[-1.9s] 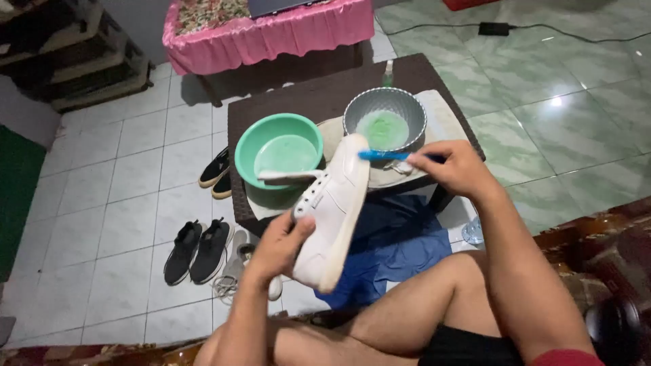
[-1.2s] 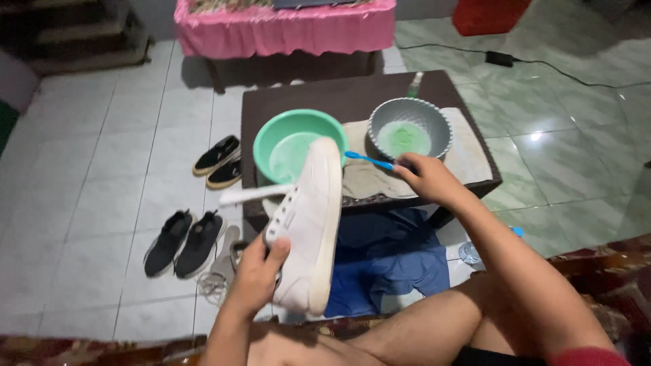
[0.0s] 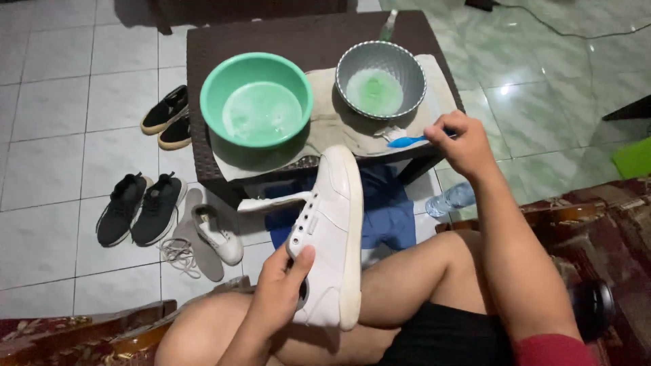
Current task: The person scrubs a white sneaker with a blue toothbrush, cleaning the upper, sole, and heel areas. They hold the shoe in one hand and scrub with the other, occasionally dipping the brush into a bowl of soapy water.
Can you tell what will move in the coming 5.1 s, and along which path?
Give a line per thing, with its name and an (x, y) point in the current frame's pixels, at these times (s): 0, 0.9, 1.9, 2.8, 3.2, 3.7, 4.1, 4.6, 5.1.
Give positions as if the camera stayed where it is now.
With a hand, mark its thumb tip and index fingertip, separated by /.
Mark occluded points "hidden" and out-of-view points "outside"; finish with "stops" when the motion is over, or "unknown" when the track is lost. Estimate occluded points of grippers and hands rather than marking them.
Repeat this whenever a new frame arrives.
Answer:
blue toothbrush: (419, 139) (385, 161) (382, 153) (393, 133) (390, 171) (381, 160) (386, 157) (386, 141) (387, 147)
right hand: (423, 129)/(431, 141) (385, 150)/(404, 166) (389, 142)/(407, 150) (399, 124)/(419, 146) (393, 157)/(409, 164) (387, 150)/(404, 159) (391, 147)/(404, 158) (393, 133)/(410, 150) (392, 137)/(404, 150)

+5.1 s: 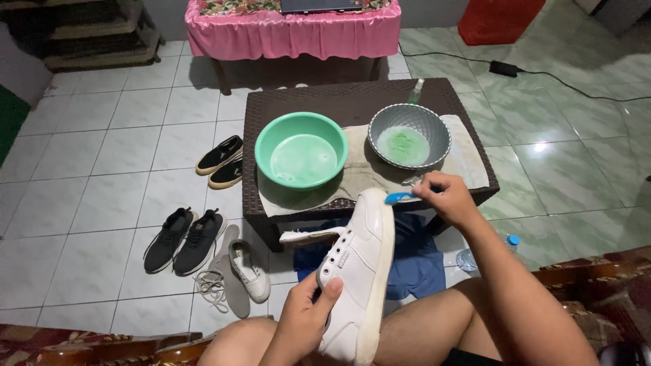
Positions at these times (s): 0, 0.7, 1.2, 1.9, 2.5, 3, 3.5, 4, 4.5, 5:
white sneaker: (358, 272) (351, 274) (354, 220) (346, 203) (346, 203) (340, 199) (336, 198) (340, 200) (348, 201) (358, 209)
blue toothbrush: (409, 195) (390, 233) (405, 220) (395, 224) (406, 212) (398, 229) (395, 240) (395, 246) (398, 243) (408, 219)
left hand: (339, 280)/(345, 267) (334, 277)/(341, 273) (342, 212)/(334, 208) (329, 203)/(331, 196) (328, 204)/(332, 197) (323, 200)/(321, 196) (322, 197)/(323, 195) (324, 196)/(325, 196) (334, 200)/(334, 199) (345, 209)/(344, 204)
right hand: (413, 187)/(424, 199) (394, 222)/(411, 215) (413, 206)/(434, 205) (401, 216)/(427, 212) (413, 206)/(433, 206) (400, 219)/(423, 214) (394, 228)/(419, 221) (394, 237)/(418, 225) (400, 234)/(422, 222) (412, 209)/(437, 204)

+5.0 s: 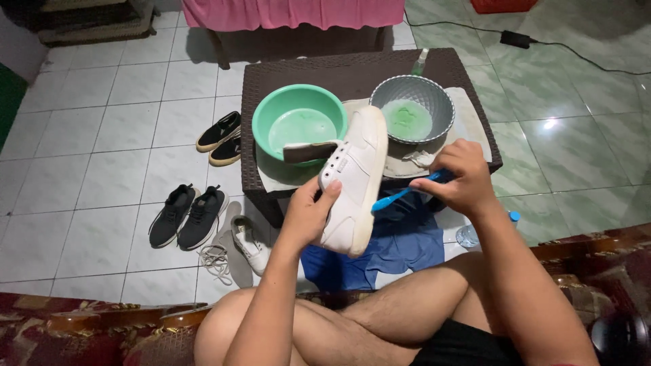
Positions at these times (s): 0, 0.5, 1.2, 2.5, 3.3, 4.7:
white sneaker: (354, 181) (361, 189) (361, 195) (353, 191) (350, 190) (378, 203)
blue toothbrush: (405, 191) (392, 211) (400, 193) (400, 183) (406, 180) (457, 142)
left hand: (341, 180)/(341, 176) (349, 187)/(350, 182) (349, 192)/(350, 188) (341, 186)/(339, 181) (338, 182)/(336, 176) (352, 204)/(354, 203)
right hand: (409, 181)/(435, 177) (391, 204)/(419, 190) (404, 187)/(434, 176) (406, 173)/(435, 166) (410, 172)/(439, 168) (460, 135)/(474, 147)

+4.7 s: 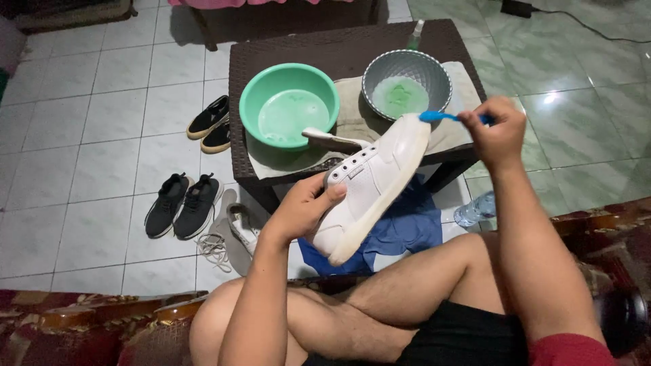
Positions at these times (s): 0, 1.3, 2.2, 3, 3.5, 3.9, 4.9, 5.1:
white sneaker: (371, 186) (365, 183) (364, 179) (331, 158) (351, 154) (364, 160) (338, 168) (320, 170)
blue toothbrush: (454, 118) (417, 151) (446, 118) (389, 175) (434, 110) (415, 141) (384, 154) (390, 135)
left hand: (343, 187)/(346, 186) (340, 184)/(344, 183) (340, 183)/(345, 183) (312, 154)/(316, 151) (321, 160)/(337, 149) (325, 171)/(339, 155) (337, 175)/(341, 169) (302, 176)/(334, 163)
right hand: (457, 110)/(472, 122) (419, 141)/(443, 146) (452, 111)/(474, 123) (390, 167)/(422, 159) (429, 124)/(398, 141) (389, 167)/(371, 173) (375, 180)/(374, 155) (408, 154)/(397, 146)

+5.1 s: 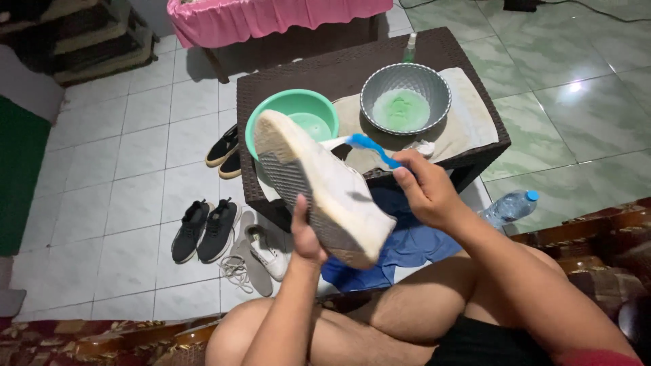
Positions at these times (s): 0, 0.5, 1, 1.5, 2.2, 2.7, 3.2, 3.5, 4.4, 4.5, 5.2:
white sneaker: (320, 190) (338, 202) (309, 195) (313, 194) (302, 202) (314, 199) (317, 196) (316, 197) (309, 192) (303, 191) (320, 192)
blue toothbrush: (379, 151) (357, 155) (306, 185) (317, 195) (314, 189) (326, 194) (315, 195) (326, 188) (319, 178) (320, 187) (323, 171)
left hand: (303, 198)/(334, 182) (305, 204)/(338, 189) (287, 211)/(316, 188) (300, 216)/(321, 196) (294, 224)/(310, 193) (305, 224)/(316, 196) (314, 222)/(328, 190) (301, 213)/(306, 191) (298, 208)/(325, 189) (289, 207)/(312, 181) (312, 210)/(331, 193)
right hand: (399, 168)/(388, 162) (394, 170)/(389, 158) (357, 220)/(331, 195) (361, 230)/(344, 206) (360, 228)/(342, 202) (366, 237)/(350, 206) (359, 239)/(340, 208) (364, 236)/(349, 203) (363, 227)/(344, 193) (362, 234)/(345, 199) (363, 218)/(344, 183)

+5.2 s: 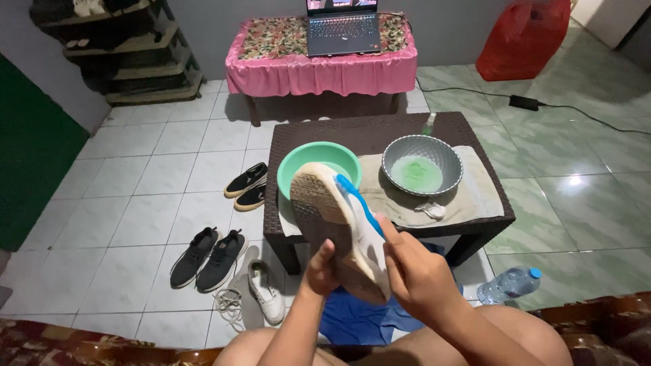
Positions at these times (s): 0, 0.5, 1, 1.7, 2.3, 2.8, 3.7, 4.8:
white sneaker: (341, 230) (347, 229) (353, 233) (338, 231) (336, 230) (342, 234) (355, 237) (340, 234)
blue toothbrush: (362, 204) (368, 210) (373, 207) (365, 218) (358, 210) (361, 200) (375, 193) (360, 218)
left hand: (331, 245)/(350, 233) (334, 239)/(351, 219) (344, 246)/(351, 230) (320, 245)/(343, 229) (318, 245)/(344, 234) (331, 247)/(349, 230) (339, 251)/(358, 240) (322, 247)/(347, 232)
right hand: (390, 250)/(379, 216) (399, 253)/(382, 222) (401, 251)/(390, 219) (404, 264)/(385, 231) (390, 258)/(378, 226) (392, 249)/(380, 216) (402, 242)/(392, 208) (393, 266)/(382, 235)

